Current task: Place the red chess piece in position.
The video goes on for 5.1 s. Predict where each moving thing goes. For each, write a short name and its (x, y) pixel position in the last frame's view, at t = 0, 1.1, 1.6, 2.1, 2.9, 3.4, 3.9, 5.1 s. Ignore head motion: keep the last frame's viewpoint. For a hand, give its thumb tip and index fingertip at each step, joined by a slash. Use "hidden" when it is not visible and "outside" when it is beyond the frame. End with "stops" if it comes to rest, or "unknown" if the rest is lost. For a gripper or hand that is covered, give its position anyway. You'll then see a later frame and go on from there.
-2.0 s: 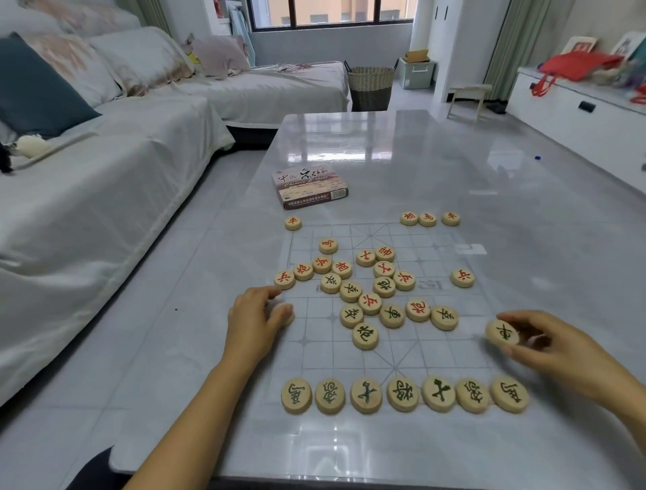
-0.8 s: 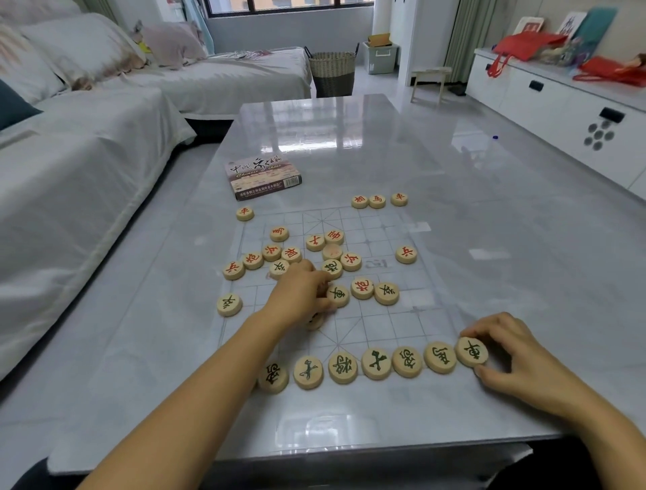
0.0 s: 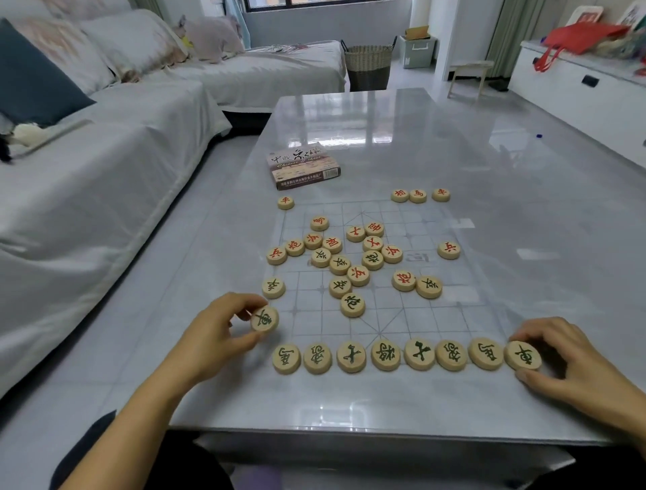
black chariot chess piece: (263, 319) (253, 359) stops
black cannon chess piece: (352, 304) (352, 304) (352, 304) (352, 304) (352, 304) (351, 305) (452, 274) (449, 248)
black soldier chess piece: (429, 286) (429, 286) (429, 286) (429, 286) (437, 293) (413, 253) stops
black soldier chess piece: (340, 286) (340, 286) (340, 286) (340, 286) (340, 286) (340, 286) (340, 286) (336, 266)
black soldier chess piece: (339, 264) (339, 264) (339, 264) (339, 264) (339, 264) (339, 264) (339, 264) (338, 248)
black soldier chess piece: (274, 287) (274, 287) (274, 287) (274, 287) (274, 287) (274, 287) (274, 287) (280, 255)
left hand: (263, 333)/(269, 304) (251, 372)/(261, 340) (251, 372)/(260, 340) (234, 328)/(237, 316) (236, 313)/(240, 307) (236, 313)/(240, 308) (243, 306)/(244, 296) (334, 251)/(318, 231)
right hand: (513, 377)/(507, 343) (514, 375)/(506, 342) (515, 374)/(505, 342) (495, 308)/(491, 296) (416, 294)/(439, 285) (345, 300)/(352, 277) (436, 277)/(445, 263) (429, 250)/(451, 244)

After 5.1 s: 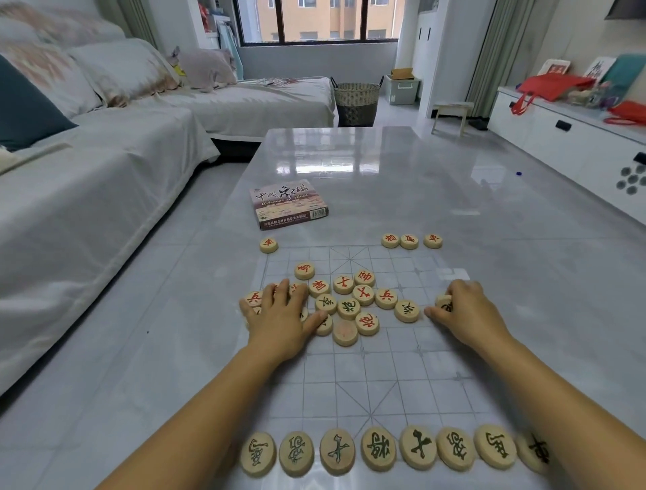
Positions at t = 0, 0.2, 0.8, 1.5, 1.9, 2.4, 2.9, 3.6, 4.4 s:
black cannon chess piece: (445, 303) (429, 299) (437, 346) (466, 374) stops
black cannon chess piece: (348, 307) (348, 307) (348, 307) (348, 307) (348, 307) (348, 307) (334, 295) (267, 382) (269, 384)
black soldier chess piece: (323, 324) (329, 300) stops
black soldier chess piece: (325, 303) (332, 283) stops
black soldier chess piece: (260, 307) (262, 301) (268, 298) (275, 294) stops
red elephant chess piece: (319, 288) (316, 275) stops
red soldier chess piece: (253, 300) (261, 285) (270, 278) stops
left hand: (321, 307)/(304, 280) (329, 284)/(305, 264) (297, 326)/(302, 298) (247, 343)/(253, 327) (260, 333)/(259, 315) (315, 312)/(310, 288) (337, 301)/(332, 282) (277, 394)/(270, 350) (276, 393)/(274, 359)
right hand: (425, 306)/(448, 299) (429, 301)/(439, 300) (435, 361)/(424, 328) (457, 387)/(459, 365) (456, 393)/(463, 372) (453, 386)/(455, 356) (461, 388)/(455, 353) (462, 391)/(455, 366) (460, 391)/(455, 366)

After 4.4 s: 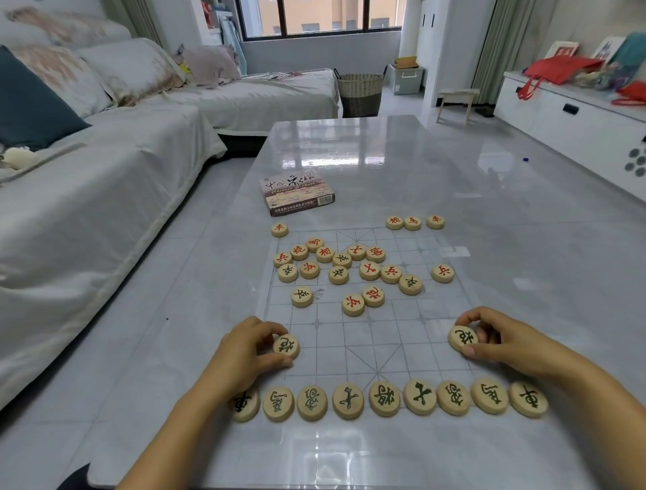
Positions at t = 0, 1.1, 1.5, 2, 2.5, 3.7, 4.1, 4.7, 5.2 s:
black soldier chess piece: (410, 284) (410, 284) (410, 284) (410, 284) (410, 284) (467, 301) (472, 308) (474, 311) (476, 312)
black soldier chess piece: (302, 296) (302, 296) (302, 296) (302, 296) (302, 296) (300, 296) (300, 297) (348, 300) (401, 311)
red general chess piece: (376, 255) (376, 255) (376, 255) (367, 239) hidden (406, 219) stops
red advisor chess piece: (356, 252) (356, 252) (356, 252) (345, 238) stops
red soldier chess piece: (352, 304) (352, 304) (352, 304) hidden hidden (385, 233) stops
left hand: (292, 356)/(289, 327) (288, 354)/(282, 330) (284, 319)/(278, 308) (298, 289)/(286, 268) (288, 275)/(285, 268) (295, 293)/(290, 280) (295, 294)/(292, 282) (353, 308)/(352, 284) (419, 319)/(397, 297)
right hand: (458, 351)/(454, 330) (457, 332)/(457, 308) (340, 307)/(347, 268) (355, 251)/(356, 234) (372, 225)/(376, 219) (464, 311)/(456, 286) (464, 314)/(465, 297) (469, 319)/(466, 299) (472, 319)/(466, 296)

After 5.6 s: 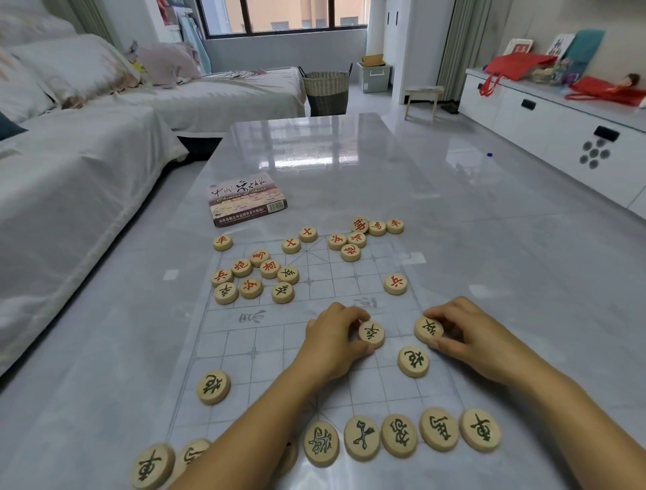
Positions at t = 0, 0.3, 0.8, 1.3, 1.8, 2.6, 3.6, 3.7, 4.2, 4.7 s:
black soldier chess piece: (283, 292) (283, 292) (283, 292) (283, 292) (285, 291) (254, 336) (255, 345) stops
black soldier chess piece: (288, 275) (288, 275) (288, 275) (288, 275) (288, 275) (288, 274) (311, 339) stops
left hand: (374, 339)/(370, 310) (380, 340)/(369, 315) (381, 339)/(369, 313) (380, 341)/(368, 311) (299, 295)/(276, 276) (254, 343)/(267, 315) (257, 357)/(265, 324) stops
right hand: (423, 336)/(418, 307) (424, 336)/(419, 308) (424, 336)/(420, 310) (424, 338)/(419, 308) (425, 335)/(420, 303) (283, 277)/(288, 265) (299, 344)/(304, 317) stops

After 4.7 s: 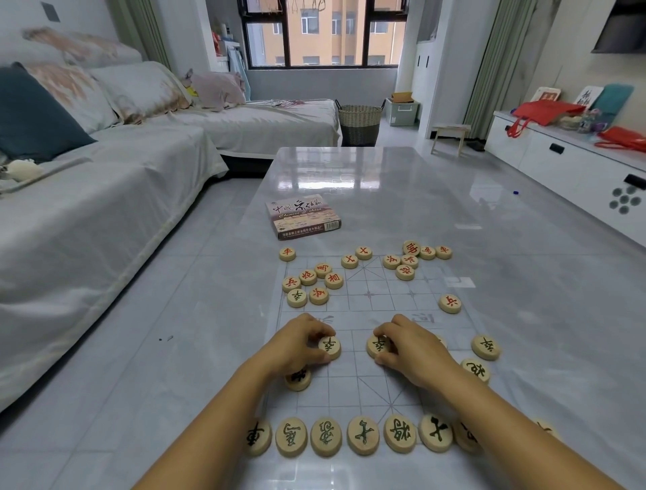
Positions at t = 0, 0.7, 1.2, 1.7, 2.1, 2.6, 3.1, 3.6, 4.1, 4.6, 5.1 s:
black soldier chess piece: (297, 298) (297, 298) (297, 298) (298, 300) (277, 338) (276, 348) (275, 347) (275, 348) (275, 347) (275, 348) (272, 354)
left hand: (333, 351)/(336, 326) (337, 360)/(334, 325) (298, 304)/(287, 284) (303, 297)/(294, 282) (282, 344)/(279, 324) (279, 355)/(276, 330) (281, 358)/(273, 323) (280, 355)/(274, 325) (280, 354)/(274, 324) (280, 357)/(273, 324) (272, 353)/(274, 335)
right hand: (371, 348)/(370, 321) (370, 350)/(370, 322) (370, 349)/(369, 321) (371, 349)/(369, 322) (370, 349)/(370, 322) (371, 350)/(370, 321) (370, 350)/(371, 318) (368, 348)/(371, 322) (368, 350)/(371, 321) (369, 350)/(371, 317) (426, 257)/(427, 244)

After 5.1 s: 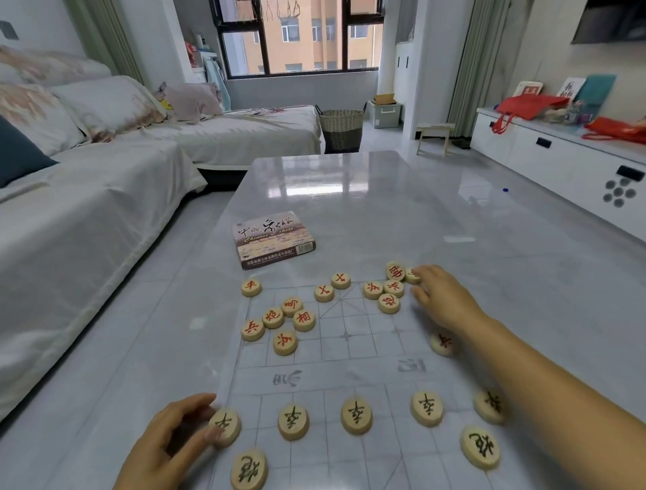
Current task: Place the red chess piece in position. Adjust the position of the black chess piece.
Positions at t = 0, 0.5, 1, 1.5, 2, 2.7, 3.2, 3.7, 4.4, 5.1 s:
red general chess piece: (395, 271) (364, 293) (360, 287) (355, 281) (339, 283) stops
red advisor chess piece: (341, 280) (341, 280) (335, 302) (330, 323) (330, 323) (330, 323) (339, 303) (364, 279) stops
red advisor chess piece: (324, 292) (324, 292) (324, 292) (324, 292) (324, 292) (324, 292) (324, 292) (324, 292) (303, 317) (311, 280)
red soldier chess piece: (372, 290) (357, 312) (366, 353) stops
red elephant chess piece: hidden (350, 288) (355, 315) (354, 320) stops
red horse chess piece: (413, 275) (408, 290) (404, 306) (399, 321) stops
red chariot chess piece: (251, 288) (275, 292) (298, 296) (295, 311) stops
red horse chess piece: (292, 306) (293, 309) (289, 319) (284, 329) stops
red elephant chess piece: (304, 319) (304, 319) (320, 337) (319, 345) stops
red cannon chess piece: (274, 317) (275, 323) (282, 335) (289, 350) stops
red soldier chess piece: (285, 343) (285, 343) (280, 361) (277, 372) stops
red soldier chess piece: (252, 328) (253, 336) (262, 318) (264, 325) (265, 325) (265, 325) hidden hidden hidden hidden
left hand: (219, 434)/(221, 409) (294, 290)/(288, 269) (333, 323)/(345, 299) (266, 301)/(270, 290) (268, 303)/(271, 290) (270, 303)/(271, 291) (271, 305)/(271, 291) (272, 306)/(271, 291) (300, 328)/(308, 300) (317, 284)/(313, 267)
right hand: (412, 284)/(412, 267) (358, 287)/(352, 273) (361, 319)/(362, 309) (348, 282)/(347, 264) (334, 288)/(337, 270) (331, 280)/(335, 257) (333, 307)/(332, 289) (360, 283)/(362, 268) (357, 292)/(362, 268) (358, 285)/(361, 266)

